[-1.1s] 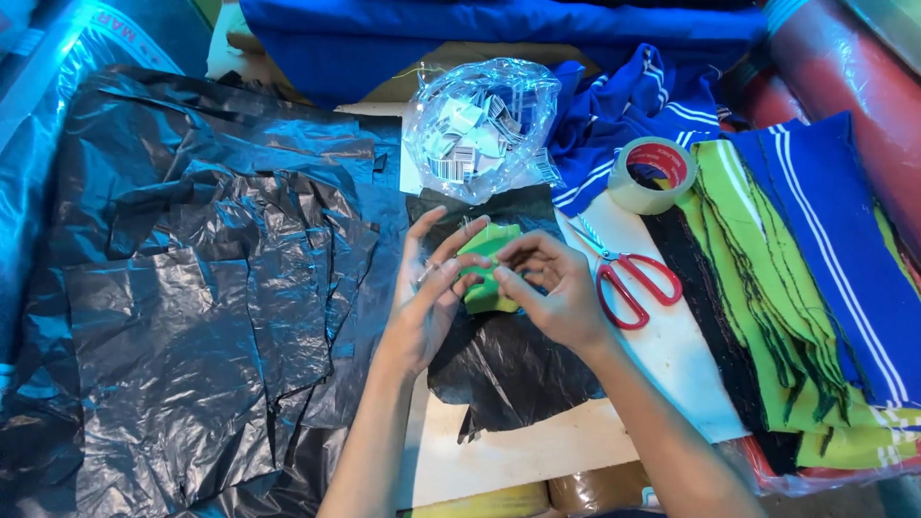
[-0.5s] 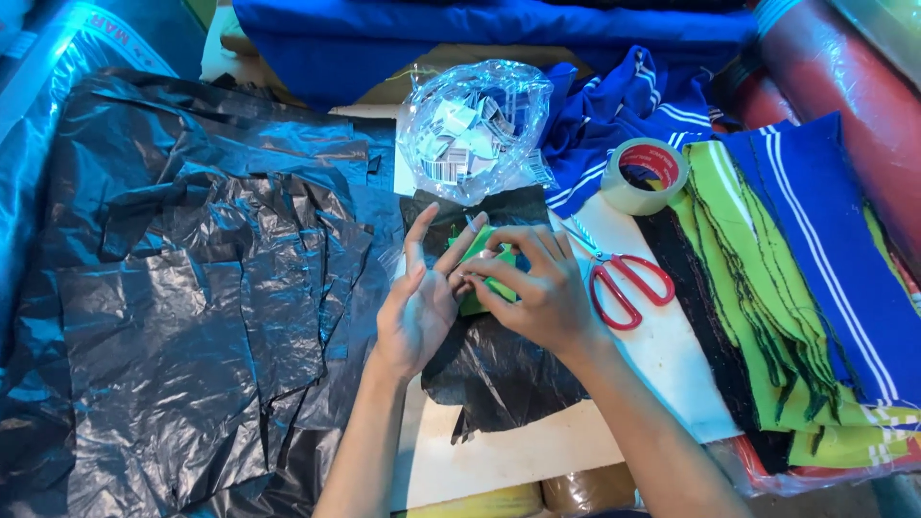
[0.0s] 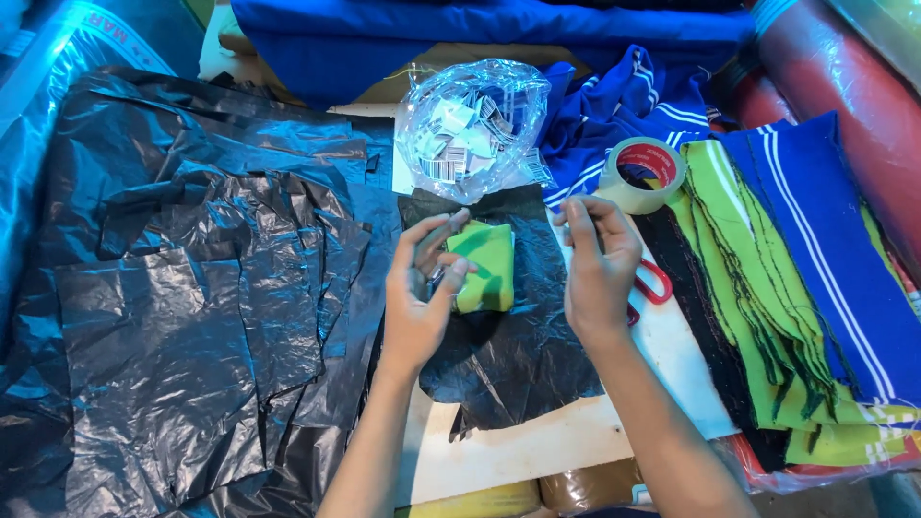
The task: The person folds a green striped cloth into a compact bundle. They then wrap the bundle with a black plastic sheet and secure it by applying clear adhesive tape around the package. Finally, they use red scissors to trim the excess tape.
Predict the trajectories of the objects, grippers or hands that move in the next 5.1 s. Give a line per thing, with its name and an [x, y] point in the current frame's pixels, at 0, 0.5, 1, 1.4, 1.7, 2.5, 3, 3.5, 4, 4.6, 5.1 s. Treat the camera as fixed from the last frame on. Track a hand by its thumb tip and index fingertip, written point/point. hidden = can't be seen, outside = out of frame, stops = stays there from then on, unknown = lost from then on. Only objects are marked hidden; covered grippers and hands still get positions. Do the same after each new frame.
short piece of clear tape: [561, 220] [423, 291] [408, 307] [395, 314] [396, 316] hidden hidden [413, 314] hidden hidden [413, 300]
strip of clear adhesive tape: [437, 276] hidden hidden hidden hidden [433, 281] [479, 245] [489, 240] [478, 234] [471, 249] [457, 261]
left hand: [466, 264]/[447, 215] [415, 245]/[393, 209] [396, 233]/[382, 224] [412, 230]/[345, 200] [412, 225]/[336, 201] [404, 235]/[360, 195] [447, 252]/[409, 193] [469, 257]/[473, 235] [457, 243]/[468, 217] [471, 275]/[484, 244] [454, 265]/[455, 241]
right hand: [573, 202]/[566, 206] [439, 280]/[435, 285] [421, 313]/[424, 315] [462, 285]/[455, 267] [451, 296]/[451, 307] [502, 244]/[492, 251] [499, 238]/[493, 241] [521, 230]/[508, 231] [505, 236]/[491, 230] [477, 261]/[489, 259] [438, 297]/[452, 298]

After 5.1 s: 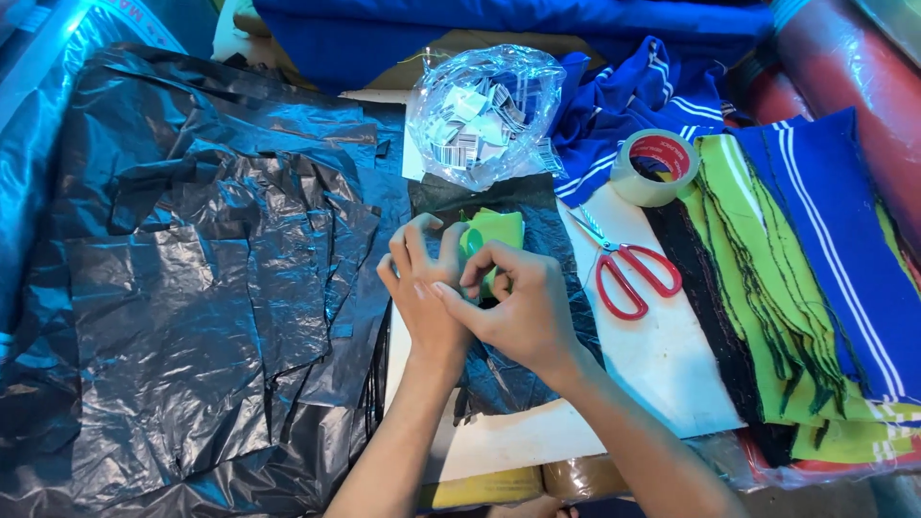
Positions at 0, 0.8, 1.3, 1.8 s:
short piece of clear tape: [420, 291] [400, 294] [416, 285] [420, 286]
strip of clear adhesive tape: [466, 252] [488, 248] [492, 240] [488, 240]
left hand: [462, 257]/[464, 232] [464, 237]/[471, 235] [475, 234]/[476, 231] [458, 257]/[460, 221]
right hand: [447, 287]/[462, 289] [527, 243]/[504, 251] [510, 248]/[508, 256] [514, 238]/[508, 245]

